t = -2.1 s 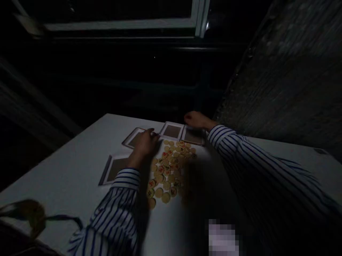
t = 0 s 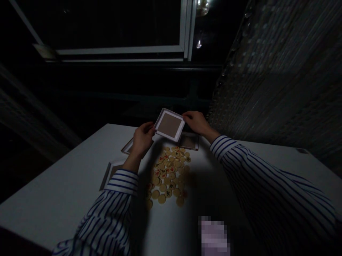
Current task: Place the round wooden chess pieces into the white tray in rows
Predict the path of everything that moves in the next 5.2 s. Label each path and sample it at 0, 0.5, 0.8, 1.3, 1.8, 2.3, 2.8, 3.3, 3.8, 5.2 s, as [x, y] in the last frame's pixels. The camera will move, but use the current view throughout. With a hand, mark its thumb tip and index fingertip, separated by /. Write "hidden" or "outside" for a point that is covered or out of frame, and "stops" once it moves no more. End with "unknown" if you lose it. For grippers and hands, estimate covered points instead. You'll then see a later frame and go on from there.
white square tray: [170, 125] [185, 127] [197, 132] [210, 141] [218, 146] [228, 154] [231, 159] [232, 163] [230, 166] [225, 174]
left hand: [155, 128]/[153, 123] [167, 129]/[164, 124] [177, 134]/[174, 128] [189, 142]/[185, 136] [195, 149]/[190, 142] [205, 157]/[198, 149] [208, 163]/[203, 156] [210, 169]/[206, 160] [212, 173]/[208, 165] [214, 182]/[212, 173]
right hand: [183, 117]/[180, 117] [204, 118]/[198, 117] [219, 122]/[212, 120] [236, 130]/[227, 126] [245, 137]/[237, 132] [263, 153]/[257, 141] [259, 175]/[252, 159] [254, 185]/[247, 166] [251, 184]/[245, 167] [238, 191]/[236, 174]

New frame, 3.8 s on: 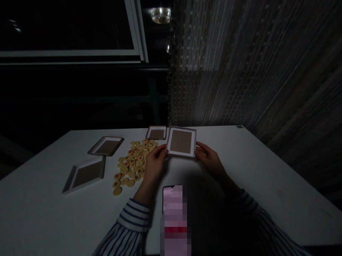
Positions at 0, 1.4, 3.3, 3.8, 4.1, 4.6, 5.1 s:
white square tray: [182, 142] [183, 151] stops
left hand: [168, 149]/[167, 145] [174, 159]/[174, 153] [174, 162]/[176, 157] stops
right hand: [195, 151]/[194, 141] [194, 162]/[193, 150] [195, 162]/[194, 153] stops

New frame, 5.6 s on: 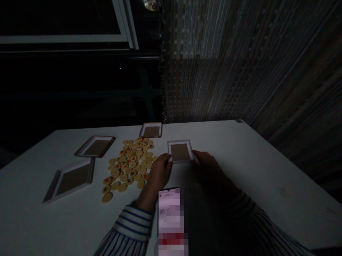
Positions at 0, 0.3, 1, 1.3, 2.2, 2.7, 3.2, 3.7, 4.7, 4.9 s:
left hand: [170, 162]/[172, 155] [171, 162]/[172, 155] [170, 162]/[171, 155] [170, 162]/[171, 155] [169, 161]/[170, 154] [158, 155]/[158, 148] [139, 153]/[139, 148] [127, 157]/[129, 153] [140, 175]/[140, 169] [144, 177]/[143, 172]
right hand: [192, 161]/[192, 151] [192, 161]/[192, 151] [192, 161]/[192, 151] [192, 161]/[192, 151] [193, 160]/[193, 149] [194, 156]/[193, 149] [195, 157]/[192, 151] [185, 153]/[182, 151] [152, 164]/[150, 163] [153, 169]/[151, 167]

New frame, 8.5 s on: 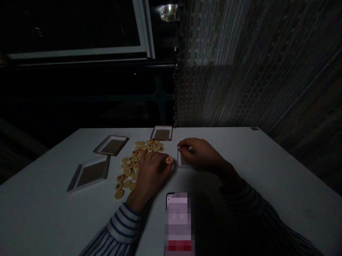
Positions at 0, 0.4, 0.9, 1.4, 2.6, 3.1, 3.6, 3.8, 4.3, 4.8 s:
round wooden chess piece with red character: [169, 160] [177, 153] [182, 154] [183, 155] [197, 153] stops
left hand: [170, 163]/[170, 158] [178, 156]/[177, 151] [183, 157]/[181, 151] [184, 158]/[180, 152] [183, 167]/[183, 160] [189, 155]/[192, 152] [196, 150]/[199, 150] [195, 150]/[198, 151] [194, 150]/[195, 152] [193, 151]/[195, 153]
right hand: [180, 150]/[177, 147] [187, 146]/[183, 147] [186, 152]/[184, 151] [188, 153]/[184, 154] [199, 151]/[197, 152] [201, 150]/[198, 152] [201, 150]/[198, 151] [201, 151]/[198, 152] [197, 154]/[196, 152] [198, 154]/[199, 155]

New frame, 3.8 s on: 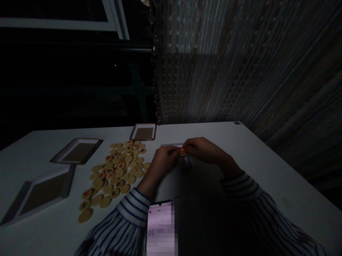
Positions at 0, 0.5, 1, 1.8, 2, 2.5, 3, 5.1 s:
left hand: [180, 150]/[183, 151] [179, 150]/[181, 151] [178, 151]/[181, 152] [180, 163]/[182, 165] [181, 164]/[180, 168] [182, 164]/[181, 168] [187, 164]/[184, 168] [187, 165]/[184, 169]
right hand: [186, 150]/[183, 151] [182, 154]/[181, 152] [183, 155]/[185, 154] [187, 163]/[186, 162] [187, 164]/[186, 162] [187, 165]/[187, 165] [190, 157]/[188, 159] [191, 157]/[186, 157]

